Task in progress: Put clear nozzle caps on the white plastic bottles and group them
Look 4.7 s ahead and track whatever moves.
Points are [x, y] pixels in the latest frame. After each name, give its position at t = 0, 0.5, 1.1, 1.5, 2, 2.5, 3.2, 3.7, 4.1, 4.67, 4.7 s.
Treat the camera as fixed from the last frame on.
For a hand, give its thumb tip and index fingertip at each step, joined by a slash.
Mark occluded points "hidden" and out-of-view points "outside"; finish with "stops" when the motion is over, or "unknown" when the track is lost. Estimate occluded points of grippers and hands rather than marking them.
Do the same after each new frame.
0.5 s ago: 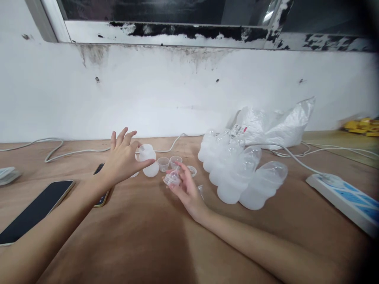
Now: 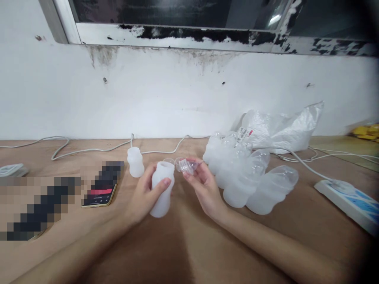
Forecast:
white plastic bottle: [162, 189] [167, 193] [167, 194] [167, 193] [167, 192] [170, 194] [165, 189] [164, 190] [170, 191] [167, 199] [168, 199]
clear nozzle with screw collar: [187, 166] [181, 179] [178, 181] [178, 180] [177, 180] [182, 185] [175, 177] [174, 178] [180, 180] [183, 188] [184, 188]
left hand: [169, 176]/[168, 170] [179, 199]/[177, 183] [178, 199]/[176, 185] [174, 198]/[177, 183] [176, 197]/[177, 184] [176, 204]/[178, 193] [175, 194]/[175, 179] [174, 195]/[174, 182] [180, 199]/[176, 186] [178, 215]/[180, 201] [179, 215]/[180, 201]
right hand: [184, 172]/[187, 161] [178, 191]/[178, 164] [172, 194]/[171, 173] [168, 194]/[171, 178] [171, 191]/[175, 182] [166, 195]/[173, 170] [177, 190]/[170, 169] [173, 191]/[174, 167] [170, 188]/[174, 180] [173, 200]/[173, 186] [173, 200]/[174, 187]

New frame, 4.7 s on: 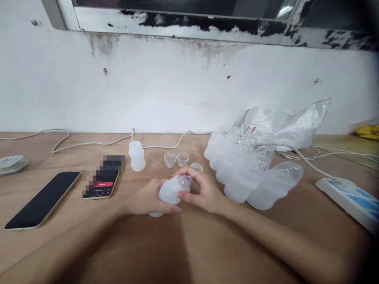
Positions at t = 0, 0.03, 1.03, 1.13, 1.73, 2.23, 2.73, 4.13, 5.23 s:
white plastic bottle: [169, 193] [169, 193] [160, 176] [160, 178] [164, 177] [166, 179] [168, 181] [199, 140] [204, 158]
clear nozzle with screw collar: [185, 182] [186, 182] [167, 161] [169, 164] [173, 163] [175, 167] [177, 168] [214, 126] hidden
clear dome cap: [182, 159] [182, 159] [182, 159] [181, 160] [191, 141] [188, 154] [180, 165] [217, 125] hidden
left hand: [180, 209]/[181, 195] [181, 208]/[182, 195] [173, 179]/[166, 172] [174, 181]/[166, 171] [174, 182]/[167, 174] [177, 186]/[168, 175] [178, 188]/[170, 174] [174, 185]/[166, 165] [173, 185]/[179, 175]
right hand: [175, 194]/[175, 180] [175, 193]/[177, 181] [175, 175]/[179, 155] [178, 171]/[183, 148] [189, 149]/[193, 128] [191, 162]/[180, 147] [182, 179]/[169, 161] [209, 135]/[210, 119] [205, 146]/[208, 135]

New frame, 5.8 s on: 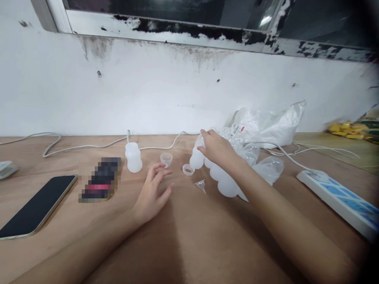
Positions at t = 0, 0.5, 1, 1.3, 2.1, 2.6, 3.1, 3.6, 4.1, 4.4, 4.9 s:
translucent screw collar ring: [188, 170] [188, 170] [186, 170] [176, 174] [164, 173] [162, 171] [159, 171] [161, 172] [161, 172] [162, 172] [163, 174]
clear pointed nozzle: [201, 185] [201, 185] [201, 185] [201, 185] [200, 184] [177, 158] [170, 170] [164, 171] [163, 171] stops
left hand: [170, 184]/[174, 174] [167, 184]/[172, 176] [166, 184]/[171, 179] [171, 181]/[168, 166] [169, 180]/[162, 167] [167, 178]/[162, 163] [168, 177]/[160, 165] [169, 177]/[163, 166] [167, 175]/[162, 166] [165, 174]/[162, 166] [162, 173]/[161, 169]
right hand: [200, 146]/[201, 135] [198, 147]/[198, 128] [190, 174]/[191, 175] [183, 177]/[181, 182] [203, 188]/[198, 184] [177, 164]/[176, 164] [173, 170]/[168, 173] [169, 174]/[165, 170] [167, 175]/[162, 168] [166, 173]/[161, 168] [165, 173]/[164, 172]

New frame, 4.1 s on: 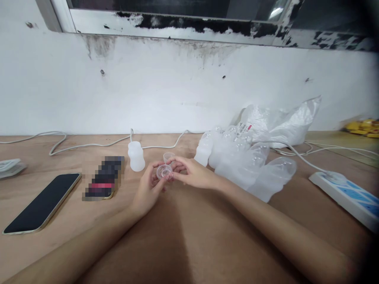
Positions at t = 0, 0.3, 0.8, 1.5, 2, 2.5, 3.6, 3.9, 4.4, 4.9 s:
translucent screw collar ring: [164, 171] [165, 172] [166, 174] [167, 180] [167, 181] [167, 184] [167, 178] [161, 174] [167, 175] [166, 176]
clear pointed nozzle: [166, 171] [165, 172] [166, 173] [167, 178] [167, 178] [167, 182] [167, 176] [162, 173] [167, 175] [166, 176]
left hand: [170, 175]/[165, 166] [168, 174]/[165, 166] [165, 173]/[164, 168] [166, 175]/[164, 175] [167, 175]/[166, 174] [169, 179]/[169, 180] [166, 174]/[163, 173] [161, 170]/[158, 170] [166, 175]/[164, 169] [167, 171]/[166, 170]
right hand: [170, 174]/[165, 167] [169, 173]/[164, 168] [168, 172]/[167, 172] [168, 174]/[168, 177] [167, 174]/[169, 177] [167, 179]/[170, 181] [169, 177]/[169, 178] [165, 176]/[164, 172] stops

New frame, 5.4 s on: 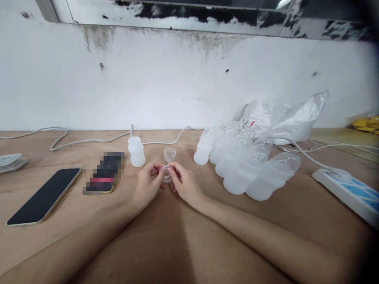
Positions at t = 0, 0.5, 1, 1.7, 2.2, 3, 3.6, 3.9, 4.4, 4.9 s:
right hand: [169, 169]/[164, 173] [167, 169]/[164, 169] [169, 169]/[164, 168] [169, 169]/[165, 168] [168, 170]/[165, 173] [169, 170]/[168, 174] [169, 168]/[167, 169] [168, 171]/[167, 164] [171, 172]/[169, 166] [169, 170]/[170, 164]

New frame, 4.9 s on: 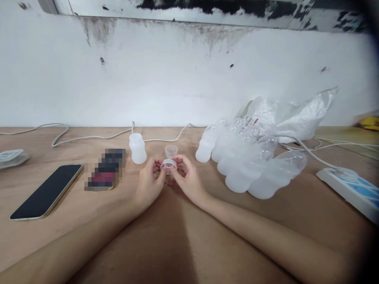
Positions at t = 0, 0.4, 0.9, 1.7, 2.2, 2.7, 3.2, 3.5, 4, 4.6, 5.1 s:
white plastic bottle: [138, 148] [138, 148] [138, 148] [138, 148] [138, 148] [138, 148] [137, 148] [145, 153] [154, 160] [167, 166] [167, 168]
translucent screw collar ring: [169, 166] [169, 169] [169, 170] [168, 169] [168, 169] [175, 160] [171, 164] [172, 163] [173, 163] [180, 148] [177, 150]
clear pointed nozzle: [169, 170] [169, 171] [169, 172] [169, 170] [168, 170] [175, 159] [171, 159] [173, 160] [173, 161] [182, 143] [180, 145]
left hand: [168, 167]/[165, 167] [168, 168]/[166, 169] [168, 167]/[166, 170] [166, 170]/[167, 167] [166, 169]/[167, 169] [151, 154]/[139, 143] [144, 152]/[130, 139] [151, 157]/[142, 147] [159, 166]/[151, 154] [171, 175]/[166, 164] [173, 176]/[168, 164]
right hand: [170, 167]/[171, 162] [171, 169]/[171, 165] [170, 167]/[171, 168] [169, 169]/[171, 165] [169, 168]/[169, 164] [174, 163]/[172, 151] [172, 168]/[176, 147] [170, 168]/[171, 156] [168, 170]/[172, 149] [179, 152]/[177, 139] [179, 150]/[173, 141]

